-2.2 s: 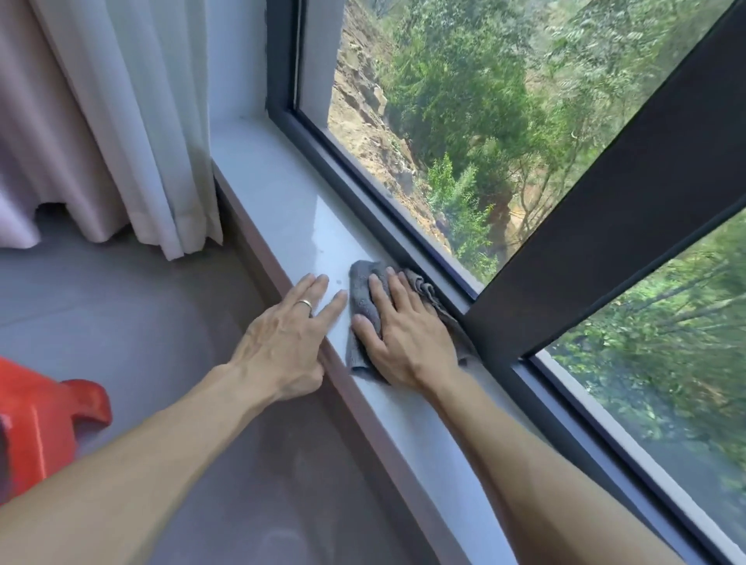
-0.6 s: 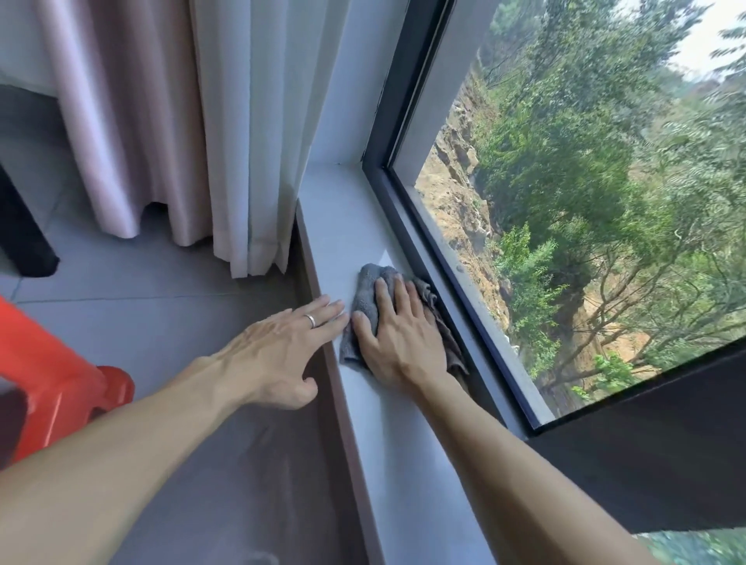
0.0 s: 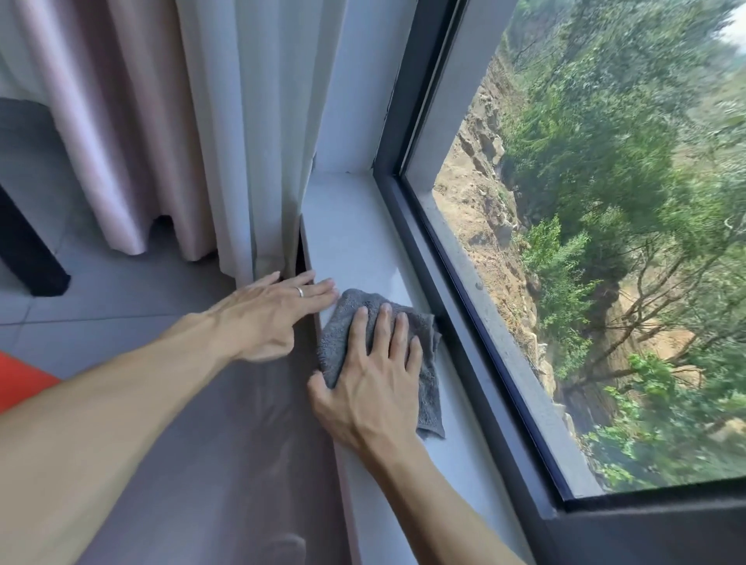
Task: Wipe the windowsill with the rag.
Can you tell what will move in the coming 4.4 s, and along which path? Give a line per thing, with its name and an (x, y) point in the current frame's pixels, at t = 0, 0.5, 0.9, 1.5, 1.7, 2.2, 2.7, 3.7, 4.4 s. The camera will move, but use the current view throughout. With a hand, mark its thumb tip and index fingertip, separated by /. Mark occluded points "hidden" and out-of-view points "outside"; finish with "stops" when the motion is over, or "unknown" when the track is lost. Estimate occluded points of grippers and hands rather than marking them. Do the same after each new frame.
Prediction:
grey rag: (380, 352) (383, 319) (385, 302) (357, 271) (356, 292) (345, 253) (336, 214) (342, 192) (304, 178)
white sheer curtain: (256, 140) (256, 140) (256, 140) (256, 140) (256, 140) (256, 140) (259, 102) (251, 104) (261, 77)
left hand: (276, 319)/(340, 278) (285, 291)/(325, 239) (280, 272)/(331, 231) (270, 255)/(320, 214) (268, 251)/(321, 213) (273, 233)/(322, 200) (271, 217)/(304, 177) (260, 200)/(302, 167) (242, 205)/(258, 157)
right hand: (318, 368)/(366, 300) (330, 319)/(371, 272) (335, 305)/(371, 259) (318, 269)/(349, 234) (307, 312)/(342, 256) (308, 263)/(339, 216) (297, 213)/(336, 186) (315, 178)/(346, 167) (275, 189)/(274, 159)

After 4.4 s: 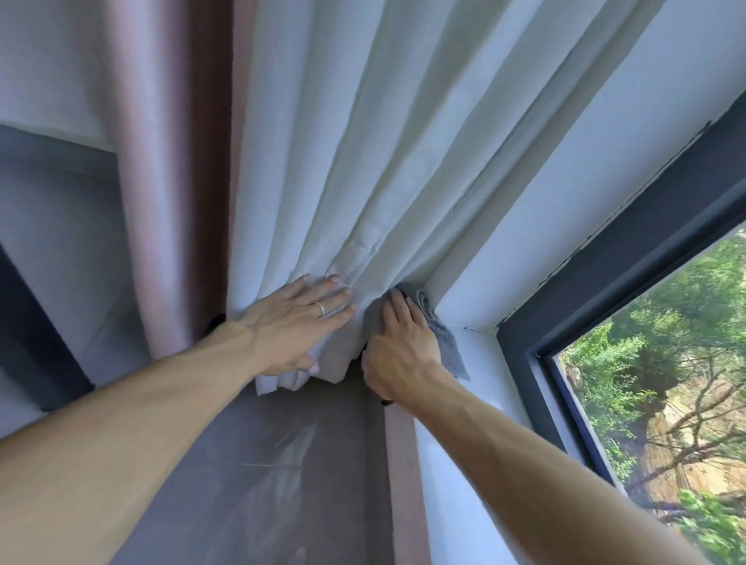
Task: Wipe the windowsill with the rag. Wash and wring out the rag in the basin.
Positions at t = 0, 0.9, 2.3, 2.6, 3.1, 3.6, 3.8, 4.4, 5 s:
grey rag: (410, 331) (438, 400) outside hidden hidden hidden hidden hidden hidden
white sheer curtain: (373, 181) (376, 202) (361, 280) (361, 280) (361, 280) hidden hidden hidden hidden
left hand: (322, 361)/(358, 296) (372, 392)/(415, 328) outside unknown
right hand: (369, 339)/(374, 294) (398, 388)/(432, 339) outside unknown

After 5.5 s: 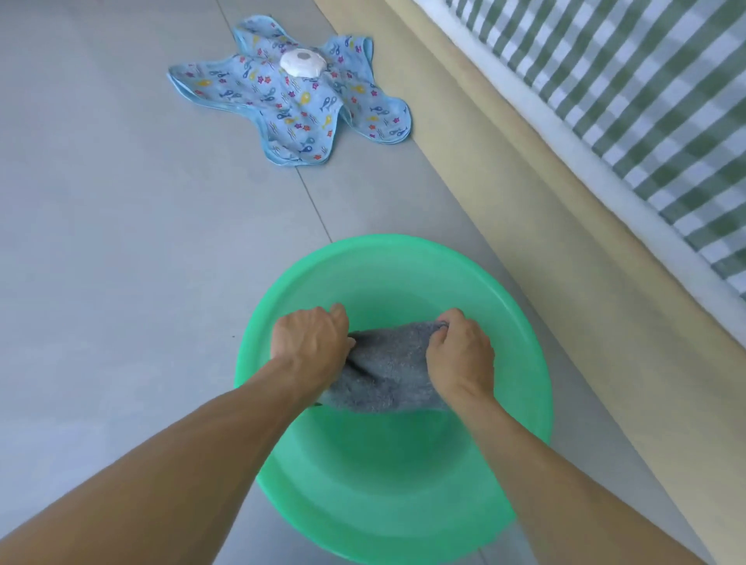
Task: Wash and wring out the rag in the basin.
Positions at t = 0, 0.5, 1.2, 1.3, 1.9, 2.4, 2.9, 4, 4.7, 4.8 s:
grey rag: (388, 367) (385, 354) (389, 340) (385, 352) (393, 347) (384, 340) (372, 342) (387, 322) (394, 364) (390, 364)
left hand: (351, 330)/(331, 315) (371, 348)/(359, 315) (388, 316)/(374, 346) (371, 332)/(352, 326) (381, 325)/(370, 353) (384, 320)/(390, 359) (384, 393)/(363, 337) (411, 379)/(389, 320) (380, 353)/(387, 339) (359, 365)/(379, 353)
right hand: (446, 329)/(441, 320) (391, 346)/(399, 326) (409, 310)/(417, 320) (404, 331)/(421, 326) (416, 315)/(424, 316) (397, 302)/(398, 329) (385, 335)/(383, 321) (382, 325)/(379, 326) (397, 364)/(403, 366) (395, 390)/(401, 384)

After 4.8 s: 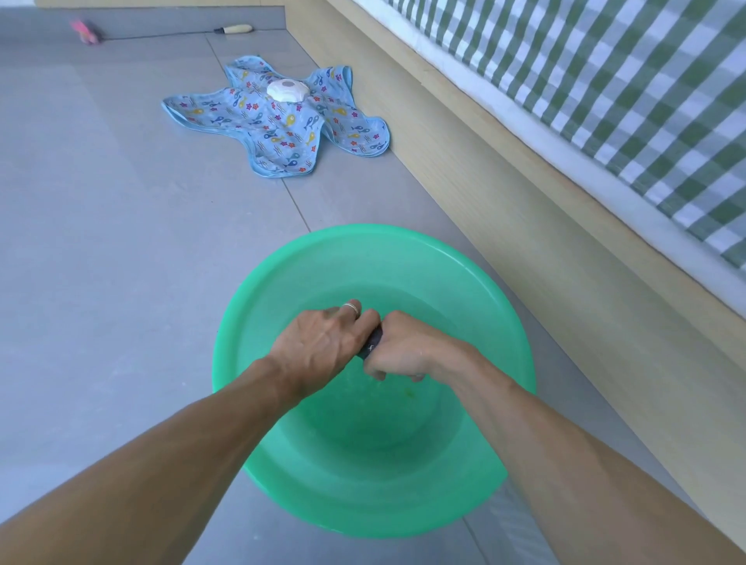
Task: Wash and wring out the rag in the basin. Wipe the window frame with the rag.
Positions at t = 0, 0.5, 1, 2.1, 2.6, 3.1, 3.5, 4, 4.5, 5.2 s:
grey rag: (371, 341) (373, 338) (372, 329) (349, 340) (346, 340) (357, 331) (354, 309) (315, 272) outside hidden
left hand: (340, 348)/(359, 331) (366, 371)/(361, 358) (340, 328)/(354, 314) (340, 324)/(337, 331) (340, 320)/(335, 320) (347, 319)/(341, 317) (355, 333)/(346, 293) (295, 279)/(280, 278) outside unknown
right hand: (377, 367)/(381, 357) (398, 342)/(386, 319) (369, 358)/(371, 342) (363, 350)/(361, 346) (361, 350)/(363, 351) (361, 334)/(364, 326) (359, 337)/(353, 305) (291, 214)/(320, 235) outside unknown

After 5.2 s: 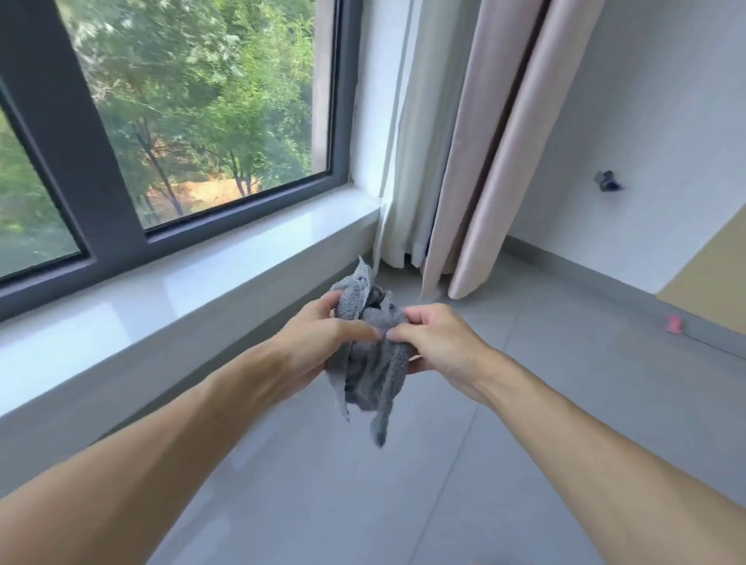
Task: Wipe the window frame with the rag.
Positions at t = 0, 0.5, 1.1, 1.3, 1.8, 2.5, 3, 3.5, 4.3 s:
grey rag: (369, 347) (265, 239) (163, 236) (139, 248) (154, 252) (185, 241) (234, 231) (281, 218) (301, 205)
left hand: (373, 341)/(378, 308) (224, 215)/(240, 215) (141, 239)/(135, 249) (119, 258)/(90, 260) (114, 274)/(62, 257) (157, 265)/(114, 247) (214, 240)/(182, 220) (248, 236)/(221, 223) (256, 230)/(245, 203)
right hand: (390, 338)/(382, 341) (290, 216)/(278, 212) (171, 202)/(177, 195) (144, 224)/(139, 213) (166, 247)/(124, 252) (191, 243)/(159, 248) (241, 232)/(211, 233) (277, 225)/(264, 227) (295, 205)/(286, 207)

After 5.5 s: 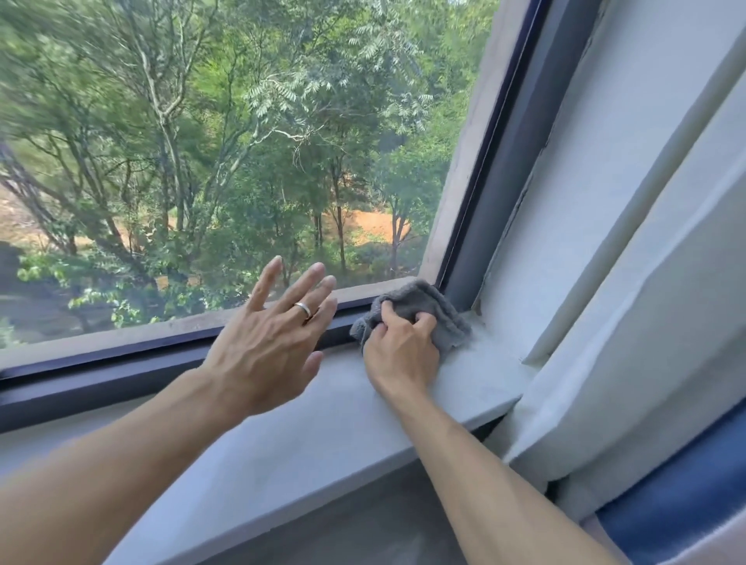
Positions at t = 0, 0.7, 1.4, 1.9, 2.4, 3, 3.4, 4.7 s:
grey rag: (410, 318) (430, 321) (448, 294) (458, 260) (475, 196) (502, 122) (524, 75) outside
left hand: (312, 355)/(321, 298) (347, 343)/(368, 289) (389, 266)/(425, 212) (392, 233)/(428, 179) (404, 203)/(444, 135) (427, 141)/(467, 58) (450, 70)/outside outside
right hand: (387, 320)/(384, 293) (454, 321)/(462, 307) (463, 272)/(473, 272) (471, 234)/(491, 237) (490, 170)/(510, 169) (513, 103)/(541, 86) (528, 60)/(560, 43) outside

